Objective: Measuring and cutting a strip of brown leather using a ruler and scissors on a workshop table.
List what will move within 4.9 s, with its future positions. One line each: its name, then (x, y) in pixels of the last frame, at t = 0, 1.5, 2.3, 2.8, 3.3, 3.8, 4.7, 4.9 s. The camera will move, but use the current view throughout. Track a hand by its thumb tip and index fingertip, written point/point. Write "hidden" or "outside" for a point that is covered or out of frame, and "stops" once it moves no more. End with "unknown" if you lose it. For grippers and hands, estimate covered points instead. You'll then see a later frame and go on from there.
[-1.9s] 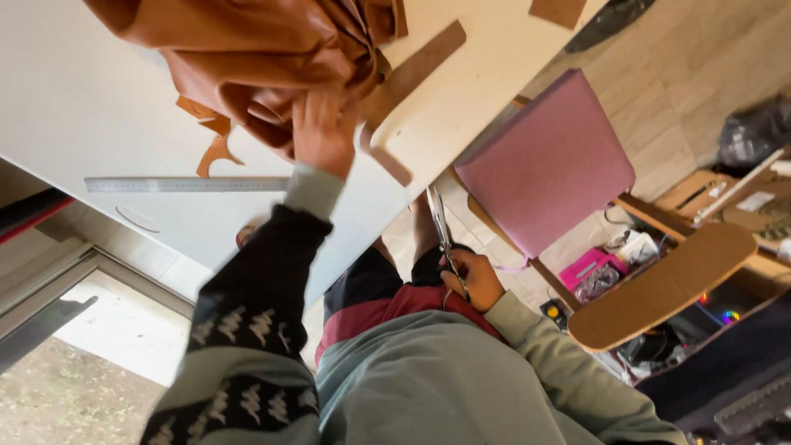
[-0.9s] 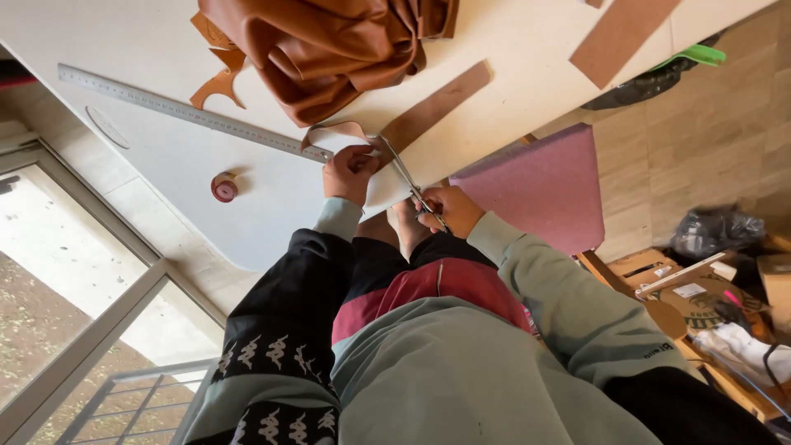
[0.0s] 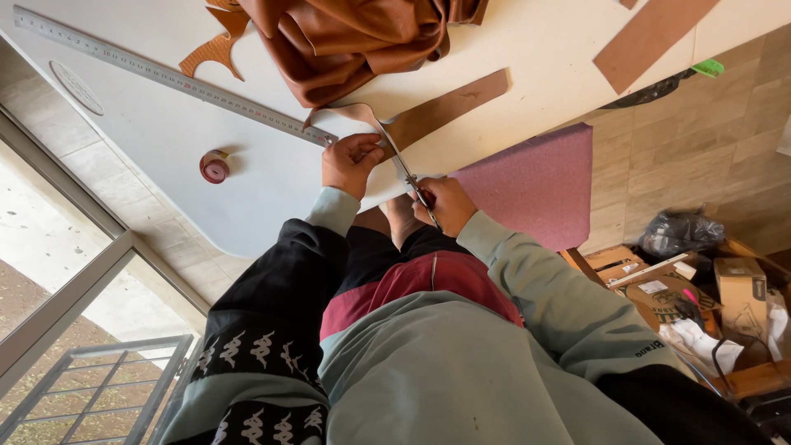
metal scissors: (409, 177) (547, 114) (457, 185) (515, 164) (504, 155) (540, 160) (526, 166) (531, 173)
long brown leather strip: (410, 125) outside stops
narrow brown leather strip: hidden (459, 180) (430, 226) (459, 223) (436, 218) (429, 182) (431, 166) (435, 162)
left hand: (382, 151)/(380, 138) (436, 209)/(437, 181) (439, 194)/(449, 183) (446, 232)/(461, 166) (425, 248)/(458, 176) (421, 231)/(419, 137) (436, 180)/(367, 83) (434, 176)/(371, 90)
right hand: (414, 203)/(415, 196) (497, 155)/(510, 127) (453, 218)/(463, 189) (476, 222)/(490, 173) (465, 210)/(482, 168) (475, 193)/(504, 157) (457, 200)/(488, 162) (458, 201)/(489, 166)

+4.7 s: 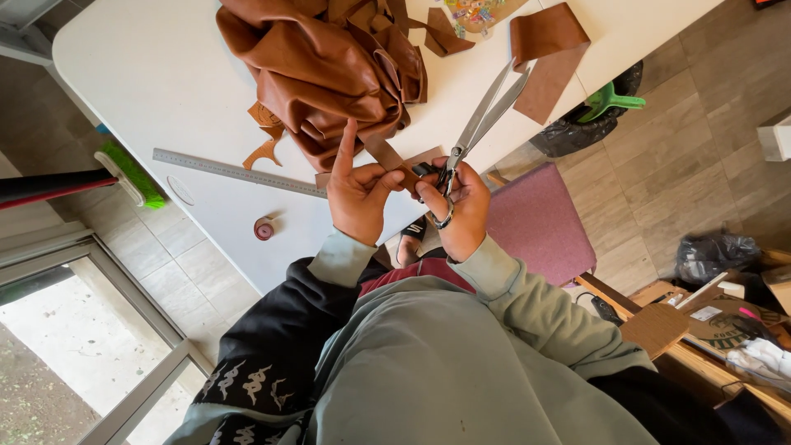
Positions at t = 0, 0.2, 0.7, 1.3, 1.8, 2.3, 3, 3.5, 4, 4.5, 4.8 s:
metal scissors: (456, 155) (459, 156) (468, 150) (477, 156) (474, 165) (462, 167) (425, 202) (459, 162) (440, 177) (423, 172) (424, 175)
narrow brown leather strip: (395, 166) (397, 162) (428, 169) (430, 174) (430, 187) (417, 182) (396, 175) (402, 193) (377, 183) (398, 195) (397, 199)
left hand: (401, 173)/(347, 122) (399, 172)/(350, 127) (418, 191)/(396, 132) (417, 198)/(413, 194) (411, 200)/(412, 198) (402, 183)/(404, 185) (394, 173)/(399, 180) (383, 200)/(391, 182) (346, 164)/(337, 137) (380, 184)/(357, 172) (367, 189)/(358, 191)
right hand: (418, 185)/(434, 160) (417, 183)/(434, 160) (434, 178)/(448, 157) (439, 179)/(456, 160) (436, 187)/(451, 168) (431, 196)/(441, 178) (420, 235)/(419, 214) (434, 199)/(440, 172) (407, 223)/(415, 194) (400, 207)/(407, 181) (400, 208)/(408, 185)

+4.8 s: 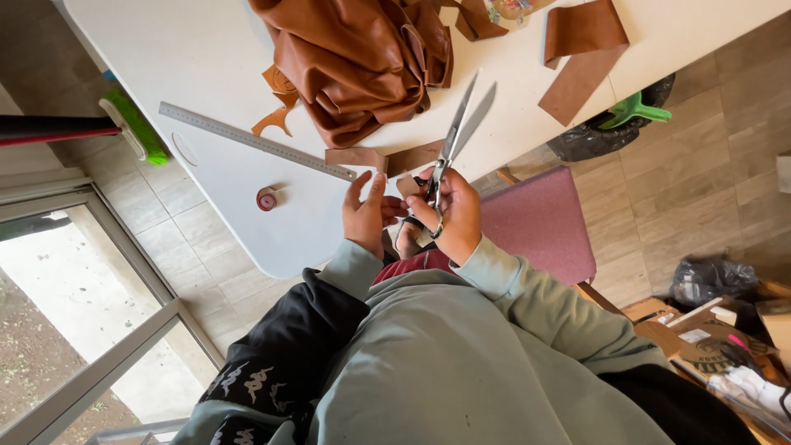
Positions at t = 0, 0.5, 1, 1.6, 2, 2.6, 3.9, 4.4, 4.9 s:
metal scissors: (440, 167) (447, 190) (443, 191) (443, 185) (444, 186) (425, 219) stops
narrow brown leather strip: (408, 188) (393, 176) (393, 165) (395, 155) (389, 148) (375, 143) stops
left hand: (378, 174)/(369, 174) (398, 181)/(380, 132) (390, 173)/(381, 152) (407, 198)/(374, 131) (407, 191)/(364, 117) (396, 186)/(348, 119) (396, 189)/(346, 121) (397, 192)/(348, 125) (388, 181)/(345, 122)
right hand: (411, 198)/(422, 175) (414, 220)/(427, 195) (414, 219)/(426, 196) (407, 219)/(421, 193) (412, 220)/(425, 196) (421, 252)/(415, 234) (424, 254)/(426, 245) stops

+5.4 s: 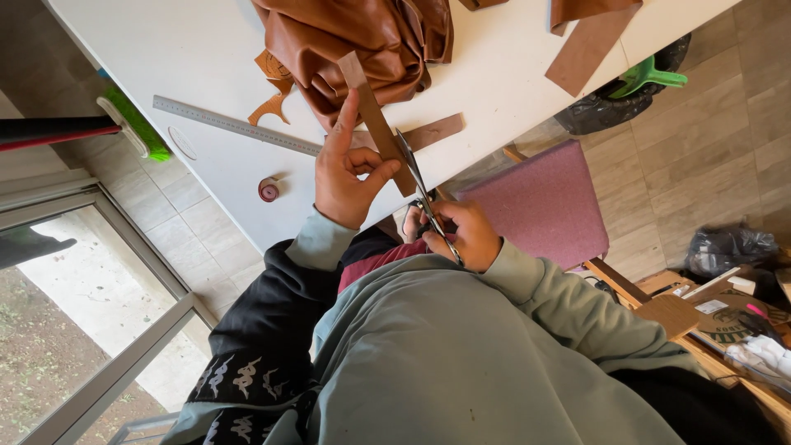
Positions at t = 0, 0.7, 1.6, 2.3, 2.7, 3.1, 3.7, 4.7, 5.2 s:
metal scissors: (425, 201) (422, 197) (419, 196) (422, 193) (423, 191) (424, 193) (422, 193) (415, 192) (413, 188)
left hand: (393, 164)/(348, 99) (392, 162)/(353, 97) (385, 137)/(340, 75) (397, 152)/(357, 89) (399, 153)/(357, 88) (398, 155)/(358, 90) (396, 149)/(352, 94) (382, 138)/(366, 110) (385, 145)/(369, 116)
right hand: (426, 232)/(424, 225) (422, 223)/(420, 219) (421, 218)/(412, 215) (425, 214)/(424, 213) (423, 211)/(420, 213) (428, 214)/(426, 212) (424, 214)/(423, 213) (401, 220)/(398, 210) (399, 218)/(398, 211)

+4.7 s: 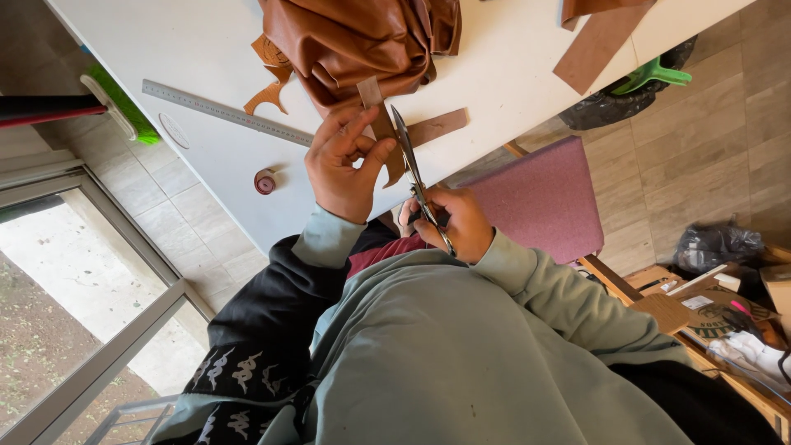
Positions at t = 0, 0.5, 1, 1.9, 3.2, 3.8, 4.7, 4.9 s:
metal scissors: (419, 194) (417, 190) (417, 192) (420, 181) (461, 158) (467, 162) (463, 152) (469, 143)
narrow brown leather strip: (384, 131) (385, 133) (386, 133) (398, 135) (400, 142) (385, 157) (393, 162) (396, 159)
left hand: (387, 138)/(371, 108) (390, 145)/(374, 114) (392, 145)/(375, 115) (407, 152)/(394, 120) (401, 155)/(389, 123) (370, 150)/(310, 110) (394, 164)/(316, 114) (395, 164)/(354, 116)
right hand: (405, 223)/(401, 212) (402, 220)/(401, 213) (405, 218)/(405, 215) (409, 208)/(404, 200) (426, 197)/(438, 163) (432, 191)/(443, 168) (430, 186)/(440, 153) (437, 180)/(445, 151)

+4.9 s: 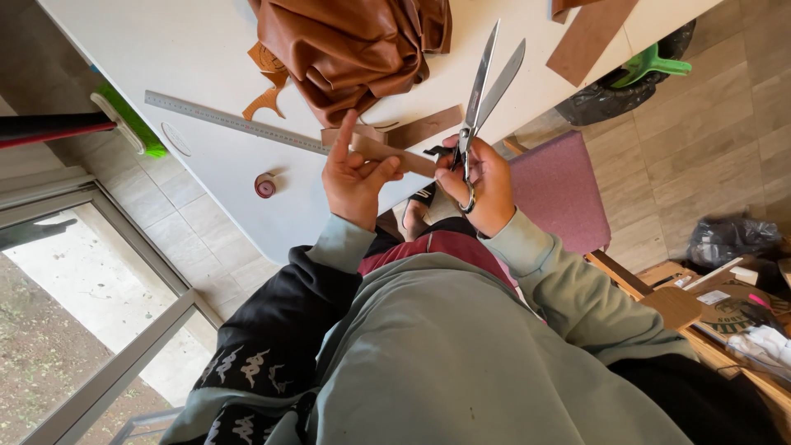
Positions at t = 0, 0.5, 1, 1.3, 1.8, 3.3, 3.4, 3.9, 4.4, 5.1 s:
metal scissors: (466, 137) (417, 189) (413, 182) (410, 186) (473, 139) (433, 166) (457, 152) (458, 150) (457, 144) (457, 143)
narrow brown leather strip: (394, 156) (389, 140) (386, 147) (377, 151) (331, 172) (410, 182) (406, 178) (422, 174) (419, 179) (412, 174)
left hand: (394, 162)/(351, 115) (387, 143)/(369, 137) (397, 151)/(380, 147) (392, 151)/(375, 146) (323, 165)/(330, 157) (412, 164)/(416, 155) (395, 164)/(407, 150) (413, 168)/(426, 153) (412, 169)/(410, 157) (408, 173)/(404, 161)
right hand: (435, 175)/(442, 146) (410, 217)/(408, 197) (409, 207)/(409, 194) (409, 210)/(408, 205) (454, 160)/(469, 149) (427, 180)/(428, 155) (436, 176)/(443, 153) (434, 165)/(434, 161) (429, 178)/(438, 162) (429, 175)/(437, 161)

